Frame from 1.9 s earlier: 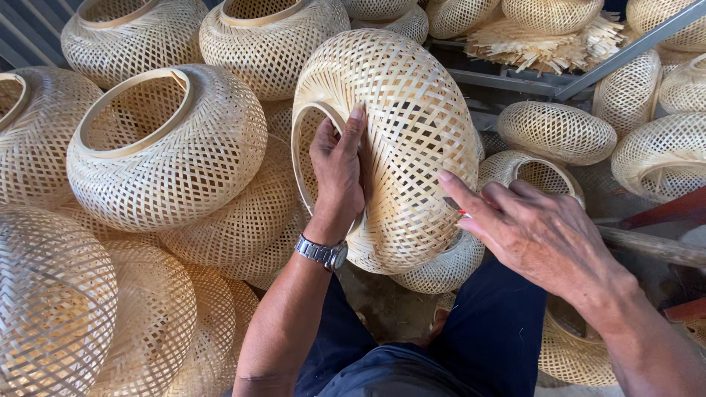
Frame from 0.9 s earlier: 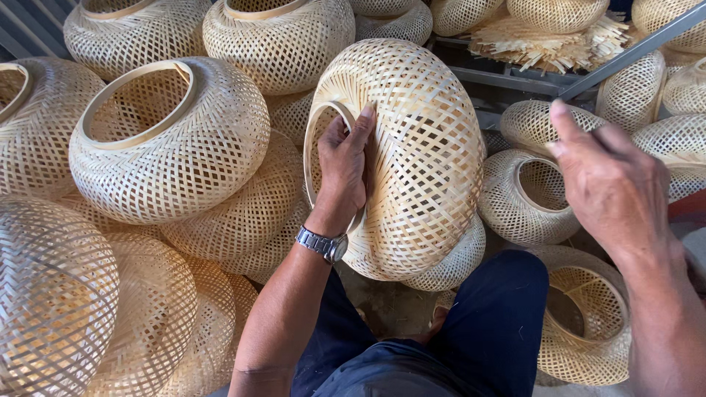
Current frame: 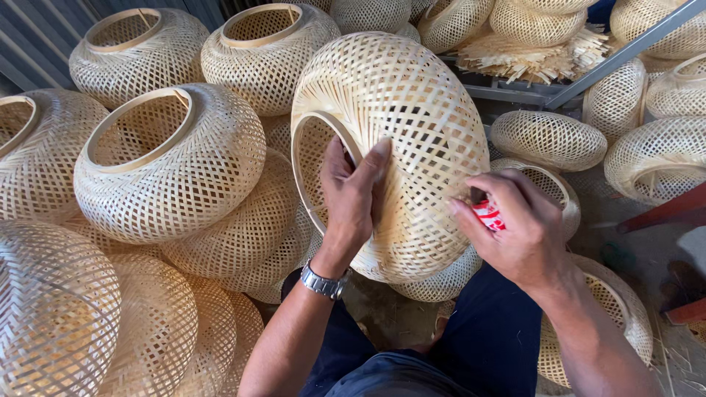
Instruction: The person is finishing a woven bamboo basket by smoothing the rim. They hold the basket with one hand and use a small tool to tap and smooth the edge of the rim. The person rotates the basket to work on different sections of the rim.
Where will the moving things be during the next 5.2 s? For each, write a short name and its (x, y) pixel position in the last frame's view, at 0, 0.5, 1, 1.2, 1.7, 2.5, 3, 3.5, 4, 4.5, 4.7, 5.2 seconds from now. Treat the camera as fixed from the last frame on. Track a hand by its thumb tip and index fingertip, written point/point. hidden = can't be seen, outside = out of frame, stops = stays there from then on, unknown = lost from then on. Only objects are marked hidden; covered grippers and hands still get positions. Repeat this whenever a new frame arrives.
round woven bamboo basket: (390, 157) (377, 150) (384, 149) (384, 155) (364, 146) (377, 158) (364, 143) (379, 146) (432, 123) (407, 165) (388, 168) (437, 150)
knife with red-and-white wrapped handle: (491, 217) (466, 223) (523, 214) (509, 224) (472, 217) (493, 225) (468, 217) (532, 238) (448, 294) (442, 293) (446, 287) (437, 296)
left hand: (381, 147)/(370, 125) (393, 162)/(371, 123) (395, 176)/(365, 124) (398, 179)/(368, 127) (419, 189)/(372, 128) (402, 186)/(375, 141) (417, 193)/(384, 139) (405, 192)/(381, 144) (373, 198)/(373, 148) (383, 130)/(393, 126) (377, 138)/(384, 131) (459, 223)/(463, 198)
right hand: (450, 207)/(469, 182) (446, 211)/(460, 189) (480, 203)/(504, 165) (467, 207)/(487, 178) (439, 205)/(460, 183) (457, 210)/(477, 193) (441, 210)/(467, 191) (524, 199)/(531, 188) (465, 225)/(445, 240) (447, 253)/(428, 267) (453, 247)/(435, 264) (476, 224)/(448, 227)

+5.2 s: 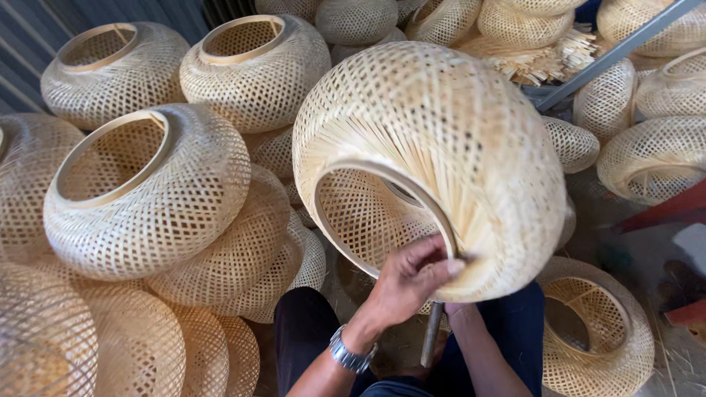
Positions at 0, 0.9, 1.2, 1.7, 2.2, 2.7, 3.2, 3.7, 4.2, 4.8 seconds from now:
round woven bamboo basket: (428, 171) (392, 187) (417, 193) (455, 199) (440, 206) (413, 192) (421, 185) (433, 171) (439, 168) (398, 214)
knife with red-and-white wrapped handle: (435, 322) (444, 311) (435, 325) (429, 349) (436, 328) (444, 322) (471, 327) (499, 315) (490, 321) (505, 294)
left hand: (453, 260)/(456, 229) (421, 200)/(426, 193) (456, 235)/(456, 227) (457, 268)/(458, 244) (369, 197)/(387, 181) (334, 202)/(351, 182) (275, 212)/(325, 196) (279, 220)/(321, 198) (279, 223)/(317, 204) (277, 264)/(302, 247)
right hand: (472, 243)/(443, 247) (441, 279)/(428, 291) (449, 263)/(427, 261) (469, 254)/(447, 255) (458, 253)/(432, 255) (464, 245)/(434, 240) (526, 235)/(500, 215) (557, 248)/(521, 203) (544, 258)/(515, 212) (519, 283)/(494, 237)

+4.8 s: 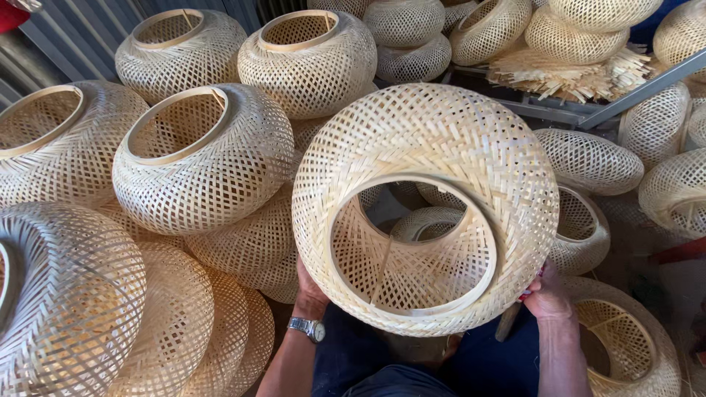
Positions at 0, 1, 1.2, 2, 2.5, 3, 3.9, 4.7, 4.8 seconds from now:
round woven bamboo basket: (425, 208) (462, 217) (485, 204) (413, 164) (403, 173) (391, 175) (404, 187) (387, 180) (378, 178)
knife with red-and-white wrapped handle: (521, 300) hidden hidden (501, 300) (523, 247) (493, 226) (619, 186) (498, 242) (483, 234)
left hand: (305, 240)/(330, 228) (345, 243)/(378, 220) (374, 226)/(411, 215) (434, 215)/(428, 199) (463, 218)/(446, 193) (467, 226)/(453, 211) (435, 223)/(427, 201) (426, 223)/(415, 202) (430, 224)/(418, 206)
right hand: (537, 289)/(517, 245) (502, 272)/(470, 260) (504, 268)/(475, 257) (523, 263)/(506, 263) (504, 253)/(538, 196) (486, 239)/(495, 183) (614, 193)/(633, 159) (489, 258)/(502, 195) (476, 251)/(494, 185)

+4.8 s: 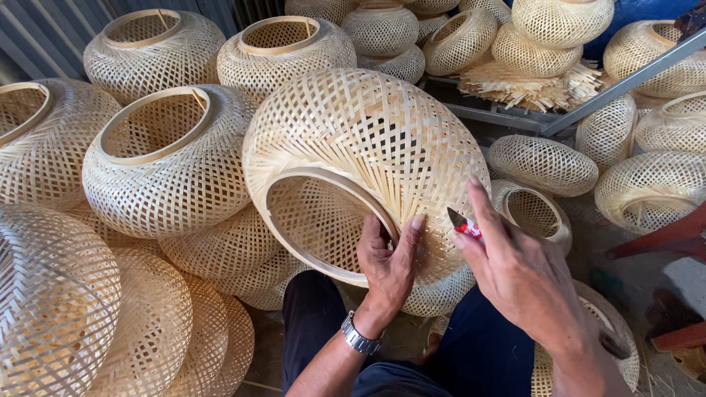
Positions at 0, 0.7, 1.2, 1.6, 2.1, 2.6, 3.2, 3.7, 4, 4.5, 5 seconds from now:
round woven bamboo basket: (366, 176) (361, 180) (390, 192) (400, 191) (391, 181) (400, 200) (414, 147) (379, 187) (386, 179) (392, 167) (433, 169)
knife with red-and-white wrapped handle: (468, 228) hidden hidden hidden (473, 232) (478, 271) (481, 299) (436, 311) (455, 308) (450, 296) (434, 310)
left hand: (417, 220)/(404, 203) (417, 222)/(404, 208) (407, 218)/(403, 203) (390, 212)/(390, 194) (406, 216)/(400, 205) (397, 212)/(397, 199) (386, 197)/(399, 187) (343, 143)/(358, 137) (349, 147)/(359, 141) (376, 163)/(381, 149) (375, 157)/(395, 159)
right hand: (461, 245)/(477, 182) (455, 241)/(446, 196) (484, 230)/(474, 195) (542, 209)/(549, 171) (466, 253)/(450, 189) (502, 203)/(510, 164) (478, 242)/(467, 260) (434, 276)/(429, 289) (452, 272)/(444, 278) (453, 258)/(422, 267) (439, 259)/(424, 263)

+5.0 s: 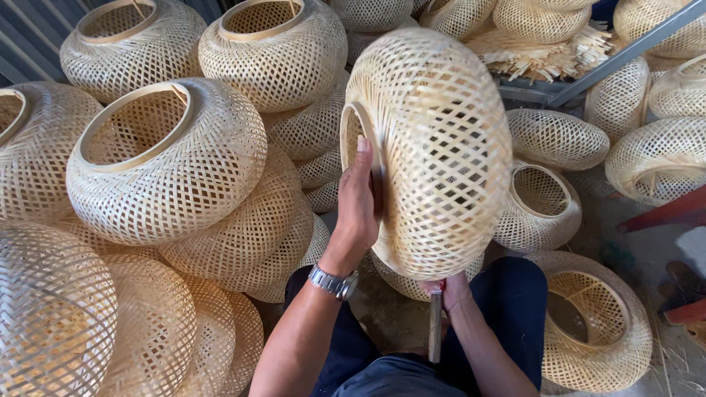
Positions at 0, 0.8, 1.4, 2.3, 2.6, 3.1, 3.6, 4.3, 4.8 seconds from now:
round woven bamboo basket: (427, 154) (399, 171) (430, 157) (407, 176) (385, 189) (373, 181) (372, 181) (377, 172) (415, 148)
knife with red-and-white wrapped handle: (437, 300) (458, 290) (443, 311) (450, 314) (559, 231) (491, 234) (478, 236) (548, 230) (450, 311)
left hand: (362, 148)/(385, 148) (336, 181)/(353, 179) (394, 222)/(402, 218) (397, 188)/(406, 181) (420, 209)/(413, 192) (436, 221)/(420, 199) (436, 224)/(415, 201) (419, 219)/(406, 200) (450, 263)/(433, 242)
right hand: (440, 247)/(425, 253) (463, 254)/(451, 266) (451, 221)/(432, 225) (461, 242)/(451, 236) (522, 216)/(540, 195) (462, 223)/(483, 195) (458, 225)/(477, 197) (512, 216)/(531, 194) (469, 238)/(439, 243)

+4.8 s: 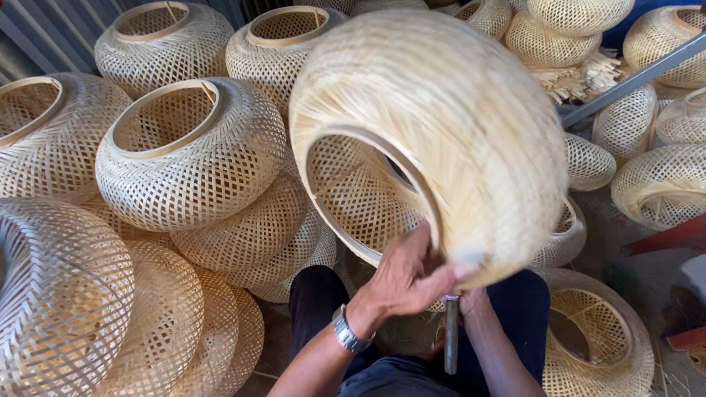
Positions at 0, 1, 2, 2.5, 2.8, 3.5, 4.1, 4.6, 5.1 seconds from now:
round woven bamboo basket: (428, 149) (436, 159) (422, 167) (425, 178) (423, 176) (422, 142) (409, 170) (422, 159) (420, 155)
knife with red-and-white wrapped handle: (452, 311) (449, 319) (498, 278) (499, 235) (497, 229) (477, 287) (456, 296) (497, 269) (486, 275)
left hand: (458, 256)/(442, 237) (429, 197)/(442, 191) (387, 180)/(395, 181) (401, 184)/(405, 193) (403, 187)/(409, 193) (403, 204)/(402, 194) (372, 139)/(381, 144) (388, 153)/(389, 147) (381, 156)/(384, 147)
right hand: (474, 241)/(444, 244) (467, 240)/(446, 248) (517, 240)/(494, 241) (463, 252)/(466, 212) (462, 250)/(470, 210) (502, 241)/(461, 246) (460, 253)/(449, 264) (514, 258)/(476, 201) (502, 267)/(468, 202)

